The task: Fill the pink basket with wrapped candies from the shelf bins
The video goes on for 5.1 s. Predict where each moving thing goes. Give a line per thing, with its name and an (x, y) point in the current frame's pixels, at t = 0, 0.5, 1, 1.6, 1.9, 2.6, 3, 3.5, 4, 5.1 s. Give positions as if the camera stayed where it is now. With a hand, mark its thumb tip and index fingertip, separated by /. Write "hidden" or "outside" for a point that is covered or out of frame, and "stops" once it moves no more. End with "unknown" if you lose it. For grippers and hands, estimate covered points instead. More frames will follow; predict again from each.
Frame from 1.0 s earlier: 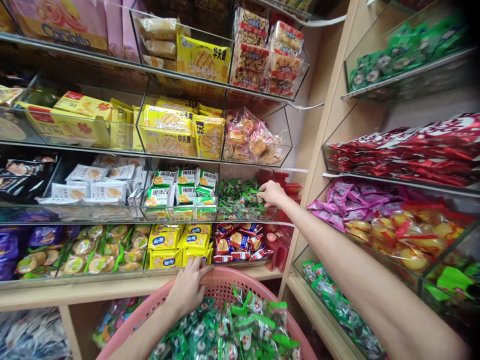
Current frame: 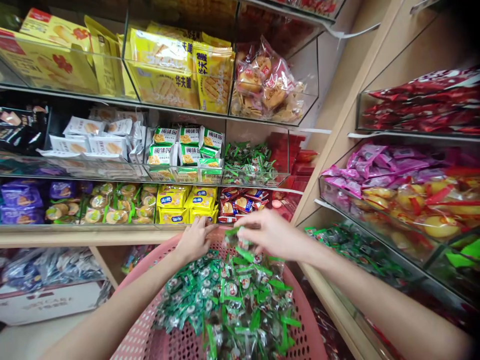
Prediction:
pink perforated plastic basket: (217, 305) (218, 309) (219, 309) (218, 312) (217, 306) (215, 304) (213, 286) (215, 271) (214, 251) (208, 254)
green-edged clear wrapped candy: (239, 238) (220, 298) hidden hidden hidden hidden hidden hidden hidden hidden
left hand: (207, 238)/(219, 225) (208, 239)/(218, 225) (207, 239)/(219, 226) (207, 239)/(219, 226) (207, 239)/(219, 226) (206, 238)/(218, 225) (205, 239)/(218, 226) (204, 240)/(217, 226) (196, 242)/(211, 226) (198, 244)/(213, 226)
right hand: (240, 233)/(233, 233) (232, 303)/(233, 317) (231, 309)/(229, 312) (251, 264)/(244, 253) (259, 280)/(258, 278) (264, 274)/(266, 278) (249, 281)/(255, 274) (238, 216)/(248, 220) (228, 140)/(235, 138) (240, 125)/(239, 134)

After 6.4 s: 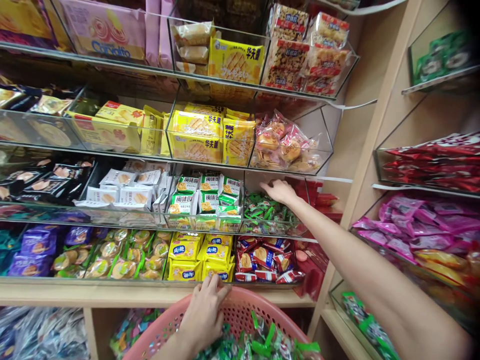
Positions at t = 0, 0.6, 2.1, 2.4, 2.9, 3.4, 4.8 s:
pink perforated plastic basket: (223, 332) (224, 331) (225, 356) outside outside outside (230, 355)
green-edged clear wrapped candy: hidden hidden (298, 205) (281, 299) outside hidden hidden
right hand: (261, 183)/(268, 189) (267, 193)/(272, 194) (302, 195)/(306, 196) (289, 277)/(295, 288) outside (324, 359)/outside unknown

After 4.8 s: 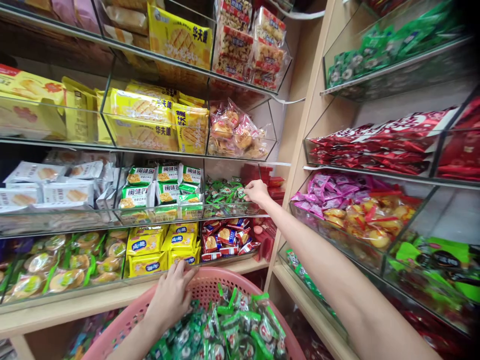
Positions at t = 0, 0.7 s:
pink perforated plastic basket: (199, 325) outside

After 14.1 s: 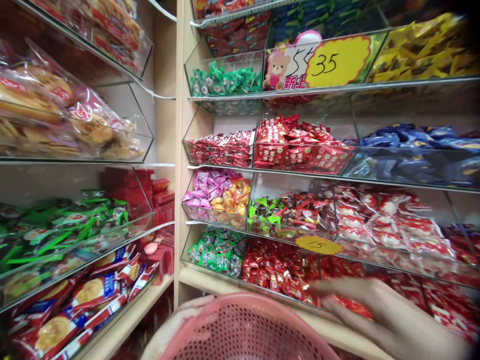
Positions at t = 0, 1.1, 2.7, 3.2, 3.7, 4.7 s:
pink perforated plastic basket: (244, 338) outside hidden hidden hidden (225, 346)
yellow candy in red-edged wrapper: hidden hidden (228, 197) (229, 195) (221, 345) outside
left hand: (205, 311)/(213, 303) (192, 309)/(201, 304) unknown
right hand: (318, 286)/(304, 270) (249, 194)/(247, 195) (230, 201)/(234, 203) (237, 190)/(239, 199) (231, 327)/(237, 340) (221, 300)/(220, 309)

